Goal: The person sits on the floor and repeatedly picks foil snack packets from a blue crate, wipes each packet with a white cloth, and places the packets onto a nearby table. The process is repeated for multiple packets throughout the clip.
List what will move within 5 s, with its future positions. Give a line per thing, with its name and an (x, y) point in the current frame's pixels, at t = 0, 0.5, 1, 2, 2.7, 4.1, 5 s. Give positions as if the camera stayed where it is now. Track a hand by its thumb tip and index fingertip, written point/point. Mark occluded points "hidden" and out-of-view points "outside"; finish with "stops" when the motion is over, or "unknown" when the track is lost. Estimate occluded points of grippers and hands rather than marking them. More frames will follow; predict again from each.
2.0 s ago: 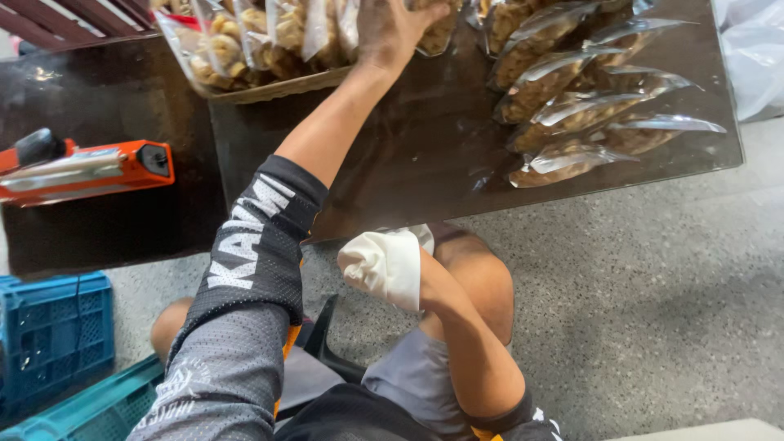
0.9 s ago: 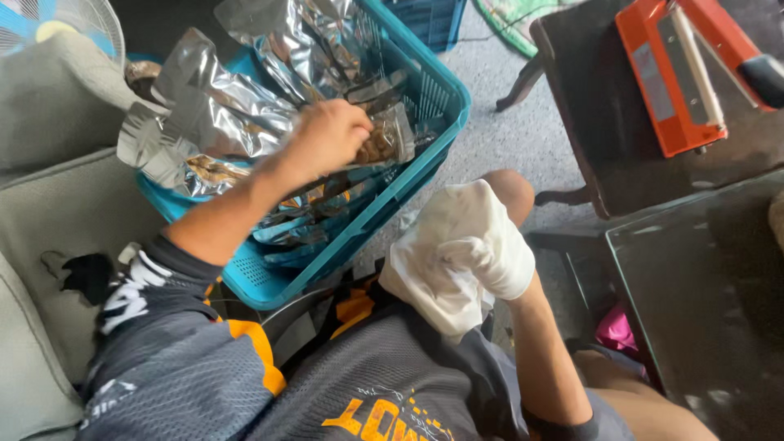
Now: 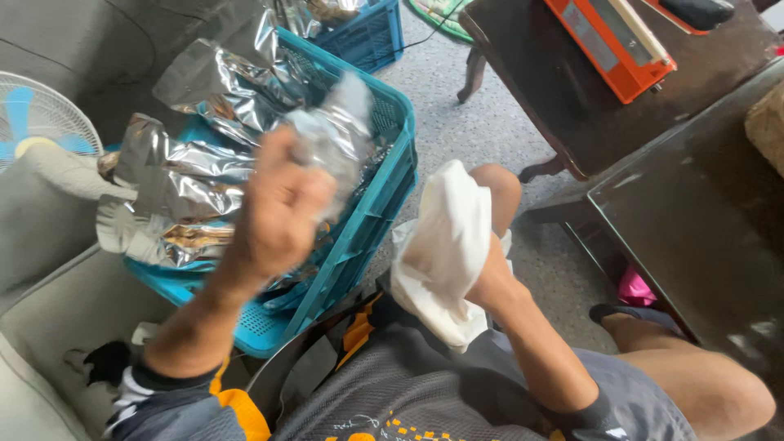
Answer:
white cloth: (443, 251) (433, 228) (463, 235) (483, 262) (503, 266) (486, 255) (527, 279)
foil snack packet: (331, 137) (395, 193) (417, 214) (455, 222) (503, 234) (503, 249) (753, 206)
left hand: (323, 181)/(325, 190) (388, 222)/(395, 229) (395, 217)/(401, 232) (465, 253)/(453, 203) (507, 215)/(488, 209) (515, 220)/(510, 216) (690, 231)/(746, 182)
right hand: (409, 244)/(417, 219) (391, 237)/(397, 199) (414, 231)/(425, 179) (478, 237)/(486, 212) (517, 259)/(515, 234) (509, 236)/(510, 224) (569, 287)/(557, 276)

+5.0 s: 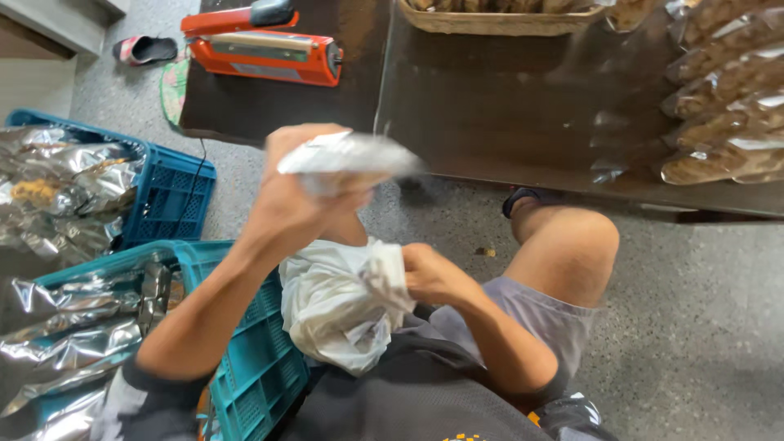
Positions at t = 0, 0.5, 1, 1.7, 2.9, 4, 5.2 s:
white cloth: (343, 300) (398, 310) (354, 217) (399, 283) (296, 347) (315, 319) (351, 316)
foil snack packet: (349, 165) (640, 39) (636, 30) (631, 19) hidden hidden hidden
foil snack packet: hidden hidden hidden hidden outside (267, 355) (270, 312)
left hand: (365, 195)/(346, 143) (639, 67)/(613, 19) unknown
right hand: (378, 278)/(371, 273) (404, 290)/(394, 286) (402, 268)/(390, 245) (397, 283)/(389, 265) (316, 372)/(285, 339) (294, 348)/(275, 320) (329, 323)/(318, 279)

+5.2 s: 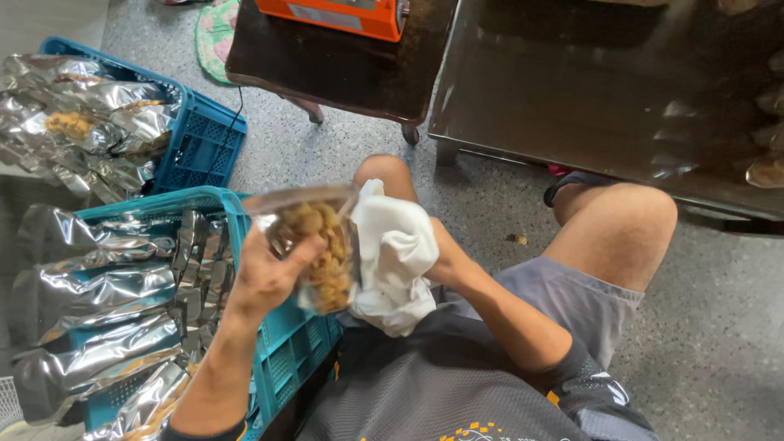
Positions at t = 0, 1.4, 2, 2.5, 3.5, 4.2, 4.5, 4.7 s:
foil snack packet: (312, 245) (365, 255) (364, 254) (364, 253) (362, 241) (362, 248) (369, 253) (374, 252)
left hand: (325, 248)/(316, 217) (361, 210)/(354, 218) (362, 216)/(357, 229) (376, 223)/(365, 231) (348, 200)/(331, 192) (370, 214)/(368, 224) (383, 215)/(374, 230) (387, 222)/(376, 231)
right hand: (372, 265)/(364, 218) (402, 252)/(393, 248) (392, 249)/(388, 237) (394, 255)/(389, 249) (403, 238)/(396, 236) (389, 253)/(386, 229) (391, 246)/(389, 226) (399, 237)/(393, 231)

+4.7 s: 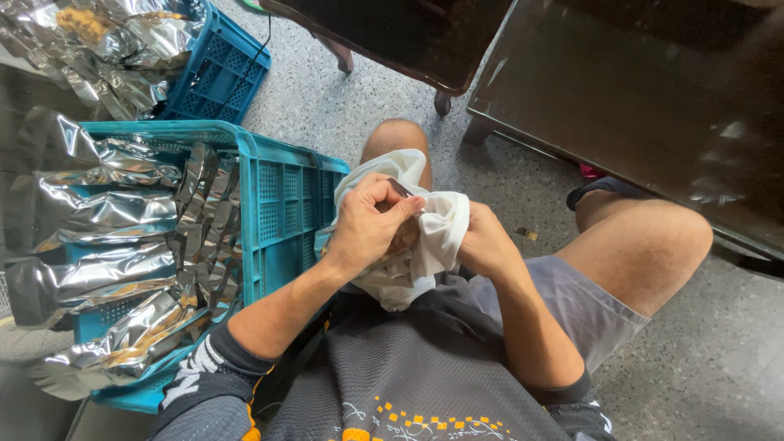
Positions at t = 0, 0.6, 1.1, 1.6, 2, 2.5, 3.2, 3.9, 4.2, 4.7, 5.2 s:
white cloth: (416, 241) (402, 233) (425, 229) (461, 234) (498, 248) (467, 248) (313, 308) (228, 285) (298, 285) (263, 270) (349, 292)
foil snack packet: (399, 229) (384, 238) (403, 232) (669, 74) outside hidden hidden hidden hidden hidden hidden
foil snack packet: (96, 212) (96, 212) (96, 212) hidden hidden hidden (10, 310) (87, 284) (141, 332) (169, 334) (228, 270)
left hand: (420, 201)/(406, 209) (427, 216)/(412, 216) (391, 258)/(384, 194) (647, 111)/(651, 41) outside (639, 160)/(618, 161) (105, 249)/(107, 244) (134, 306)/(134, 269) (223, 299)/(225, 298) (235, 302)/(233, 300) (207, 279)/(226, 187)
right hand: (428, 219)/(421, 210) (426, 223)/(424, 218) (443, 237)/(434, 220) (490, 261)/(485, 221) (499, 280)/(484, 252) (480, 267)/(464, 243) (339, 342)/(306, 307) (226, 298)/(201, 274) (268, 285)/(247, 246) (268, 279)/(235, 248) (333, 285)/(320, 244)

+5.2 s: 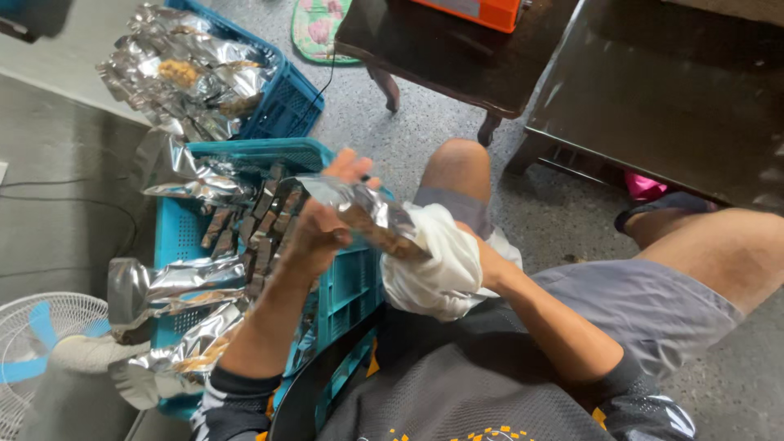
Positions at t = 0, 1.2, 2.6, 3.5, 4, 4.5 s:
white cloth: (435, 267) (464, 255) (462, 255) (518, 261) (570, 274) (497, 249)
foil snack packet: (365, 214) (424, 235) (408, 248) outside outside hidden
left hand: (339, 228)/(342, 160) (437, 204)/(420, 199) (467, 209)/(456, 210) (757, 131)/(762, 85) outside (536, 166)/(529, 179)
right hand: (420, 260)/(407, 223) (474, 264)/(466, 243) (462, 242)/(464, 225) (561, 253)/(549, 230) (570, 254)/(565, 223) (527, 243)/(525, 188)

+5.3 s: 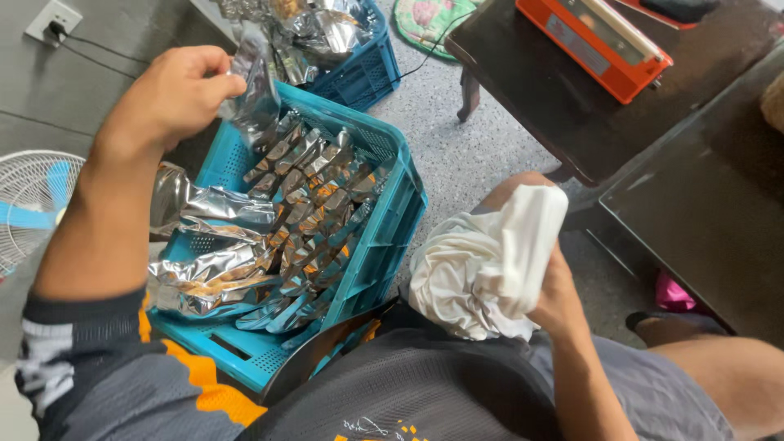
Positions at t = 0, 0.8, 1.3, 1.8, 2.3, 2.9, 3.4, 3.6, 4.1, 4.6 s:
white cloth: (488, 267) (493, 272) (507, 284) (517, 292) (524, 285) (519, 288) (514, 291) (524, 294) (520, 301) (584, 316)
foil snack packet: (251, 92) (499, 241) (501, 249) (503, 239) (533, 241) (525, 254) (517, 267) (520, 272) (538, 268) outside
left hand: (244, 88)/(231, 100) (460, 266)/(458, 270) (446, 252)/(442, 251) (500, 243)/(492, 206) (529, 251)/(504, 220) (520, 232)/(514, 219) (544, 267)/(522, 265) (543, 264)/(532, 260) (497, 289)/(507, 236) outside
right hand: (509, 264)/(516, 221) (464, 272)/(492, 236) (495, 256)/(523, 213) (516, 291)/(519, 254) (538, 282)/(544, 257) (515, 305)/(524, 270) (528, 271)/(533, 264) (532, 278)/(526, 267) (537, 290)/(528, 274) (605, 327)/(602, 300)

